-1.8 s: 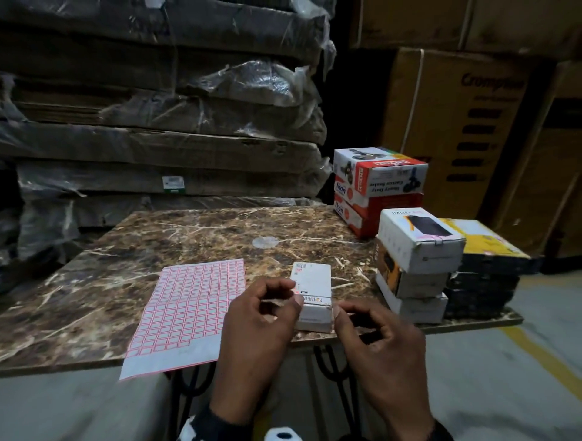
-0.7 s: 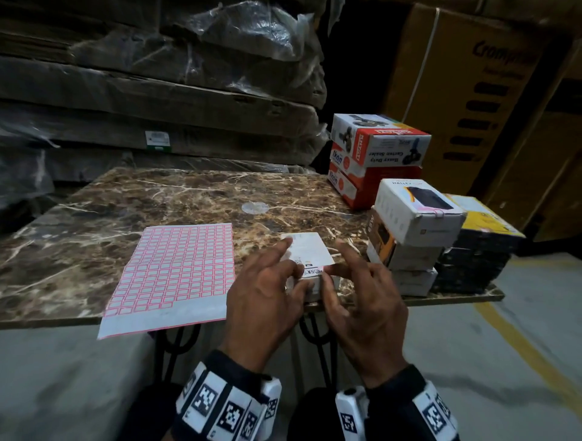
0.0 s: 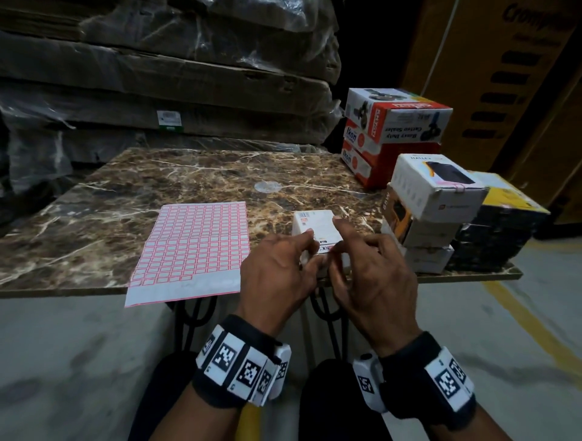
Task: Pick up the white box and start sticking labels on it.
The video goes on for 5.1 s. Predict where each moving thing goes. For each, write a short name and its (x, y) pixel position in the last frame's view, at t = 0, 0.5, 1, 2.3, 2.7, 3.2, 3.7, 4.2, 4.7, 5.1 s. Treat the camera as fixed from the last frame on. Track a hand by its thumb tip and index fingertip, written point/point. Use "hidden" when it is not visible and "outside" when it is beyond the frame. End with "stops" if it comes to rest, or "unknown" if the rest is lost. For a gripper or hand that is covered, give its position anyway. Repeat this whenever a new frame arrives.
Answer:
small white Halley power bank box: (317, 235) (319, 236) (318, 237) (318, 237) (318, 238) (321, 239) (325, 231) (323, 231) (336, 225) (360, 241)
left hand: (325, 259)/(315, 243) (327, 259)/(313, 249) (330, 258)/(313, 249) (322, 267)/(315, 243) (318, 280)/(314, 243) (317, 271)/(315, 237) (310, 206)/(312, 207) (301, 256)/(303, 222) (330, 245)/(318, 214) (351, 257)/(347, 225)
right hand: (334, 260)/(343, 219) (330, 271)/(333, 246) (338, 253)/(335, 244) (332, 257)/(334, 243) (334, 252)/(332, 245) (347, 253)/(344, 228) (329, 249)/(348, 204) (348, 217)/(352, 210) (363, 244)/(365, 228) (383, 257)/(391, 253)

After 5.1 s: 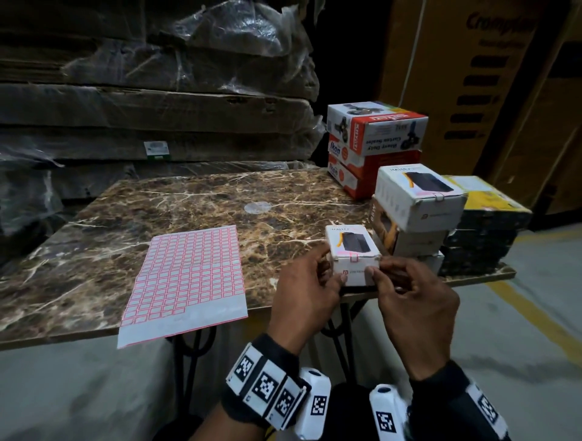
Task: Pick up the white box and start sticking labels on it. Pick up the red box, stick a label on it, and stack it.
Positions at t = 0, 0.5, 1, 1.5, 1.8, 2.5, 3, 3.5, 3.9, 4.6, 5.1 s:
white Khyati carton sealer box: (376, 128) (376, 128) (376, 128) (385, 123) (379, 129) (356, 86) (181, 95) (103, 226) (129, 245) (146, 254) (146, 254)
sheet of red-bordered labels: (186, 283) (186, 283) (186, 283) (186, 283) (186, 283) (186, 283) (186, 283) (186, 283) (186, 283) (186, 283) (206, 315)
left hand: (343, 273)/(335, 241) (357, 272)/(342, 249) (332, 87)/(330, 99) (375, 84)/(367, 102) (373, 104)/(366, 125) (330, 88)/(331, 95) (144, 64)/(129, 48) (49, 255)/(26, 229) (84, 271)/(66, 250) (130, 321)/(117, 299) (197, 342)/(181, 301)
right hand: (375, 270)/(381, 265) (371, 274)/(379, 273) outside/(438, 25) (419, 83)/(434, 84) (418, 88)/(420, 109) (392, 49)/(393, 91) (208, 37)/(223, 102) (130, 233)/(135, 225) (204, 343)/(198, 325) (237, 372)/(238, 380) (226, 334)/(220, 320)

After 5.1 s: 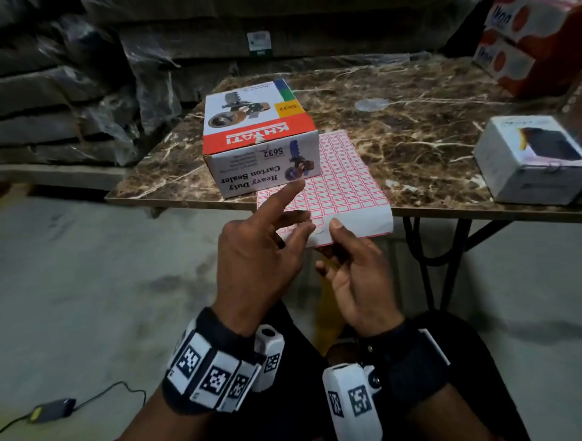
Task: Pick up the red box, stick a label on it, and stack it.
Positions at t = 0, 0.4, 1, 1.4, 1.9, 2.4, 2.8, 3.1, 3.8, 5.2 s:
sheet of red-bordered labels: (332, 189) (320, 191) (318, 194) (319, 196) stops
left hand: (310, 224)/(298, 179) (325, 231)/(301, 189) (314, 225)/(294, 182) (313, 240)/(293, 197) (323, 232)/(288, 195) (315, 226)/(292, 196) (303, 228)/(281, 197) (297, 228)/(274, 201) (310, 232)/(288, 203) (299, 231)/(246, 214)
right hand: (335, 226)/(329, 213) (333, 235)/(327, 218) (336, 237)/(334, 215) (339, 237)/(336, 210) (334, 237)/(332, 211) (332, 233)/(331, 212) (334, 240)/(333, 214) (334, 240)/(335, 217) (321, 239)/(322, 224) (320, 232)/(329, 211)

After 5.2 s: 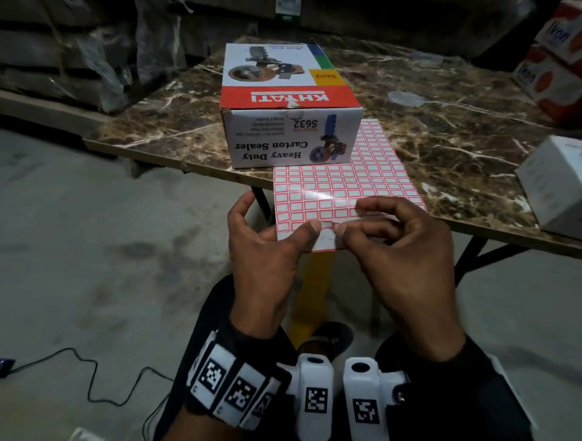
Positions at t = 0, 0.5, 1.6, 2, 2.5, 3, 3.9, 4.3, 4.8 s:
white Khyati carton sealer box: (289, 103) (289, 103) (285, 93) (275, 97) (278, 94) (284, 95) (280, 95) stops
small red-bordered label sticker: (327, 225) (362, 211) (339, 118) (281, 116) (282, 114) (291, 109) stops
left hand: (317, 222)/(256, 191) (312, 226)/(259, 193) (276, 119)/(275, 102) (265, 118)/(273, 105) (271, 113)/(270, 96) (276, 112)/(271, 94) (267, 117)/(269, 91) (269, 119)/(269, 92) (268, 120)/(271, 96)
right hand: (343, 228)/(358, 206) (366, 209)/(389, 181) (333, 114)/(325, 25) (294, 113)/(226, 2) (289, 114)/outside (308, 104)/outside (294, 114)/outside (293, 117)/(314, 8) (291, 113)/outside

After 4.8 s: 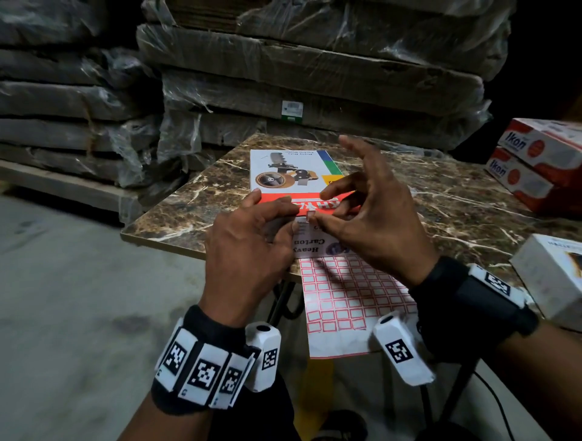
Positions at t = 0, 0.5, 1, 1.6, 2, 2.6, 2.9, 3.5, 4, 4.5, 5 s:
white Khyati carton sealer box: (299, 200) (299, 200) (298, 199) (297, 196) (298, 197) (308, 190) (308, 192) (308, 192) (309, 192) (307, 191) (258, 184)
sheet of red-bordered labels: (355, 295) (355, 295) (355, 295) (355, 295) (355, 295) (355, 295) (355, 295) (355, 295) (355, 295) (355, 295) (359, 275)
small red-bordered label sticker: (311, 216) (311, 215) (312, 215) (303, 218) (303, 219) (304, 218) (313, 215) (306, 218) (312, 216) (315, 211) (237, 195)
left hand: (294, 224)/(297, 206) (295, 225)/(296, 205) (292, 227)/(296, 206) (293, 225)/(296, 206) (294, 223)/(296, 203) (299, 225)/(300, 201) (294, 228)/(299, 208) (297, 227)/(301, 206) (298, 229)/(302, 210) (293, 230)/(300, 211) (213, 204)/(221, 189)
right hand: (314, 219)/(341, 139) (310, 220)/(343, 143) (315, 224)/(333, 151) (316, 221)/(311, 215) (312, 222)/(309, 212) (312, 220)/(307, 212) (321, 224)/(319, 209) (312, 222)/(309, 211) (319, 220)/(320, 216) (321, 212)/(320, 203) (373, 273)/(382, 260)

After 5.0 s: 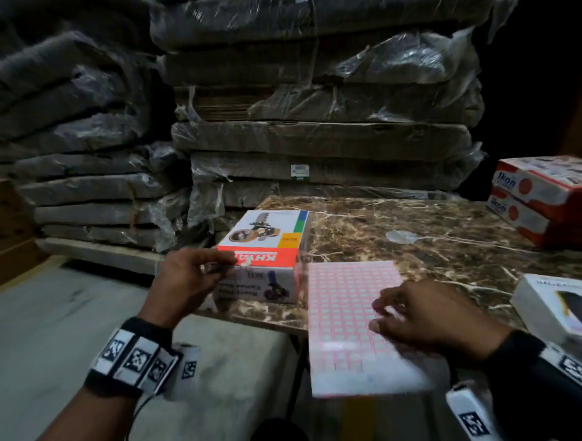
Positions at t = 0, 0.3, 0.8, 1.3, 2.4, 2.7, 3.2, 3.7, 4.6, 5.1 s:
white Khyati carton sealer box: (263, 254) (248, 251) (247, 240) stops
red Ikon box: (541, 184) (541, 184) (541, 184) outside outside (544, 119) (372, 201) (362, 256) (370, 260) (370, 260)
sheet of red-bordered labels: (366, 326) (370, 302) (359, 290) (359, 290) (359, 290) (359, 290) (359, 290) (359, 290) (359, 290) (393, 330)
small red-bordered label sticker: (247, 264) (229, 260) hidden hidden hidden hidden hidden (233, 262) stops
left hand: (229, 272)/(235, 258) (210, 272)/(220, 256) (418, 138)/(413, 126) outside/(561, 170) outside/(559, 157) (520, 117)/(509, 127) (333, 208)/(334, 181) (319, 288)/(323, 261) (390, 340)/(359, 333) (376, 340)/(379, 328)
right hand: (370, 324)/(381, 310) (374, 305)/(385, 298) (515, 111)/(521, 118) outside outside outside (416, 203)/(419, 174) (406, 293)/(407, 256) (455, 343)/(468, 367) (399, 343)/(396, 365)

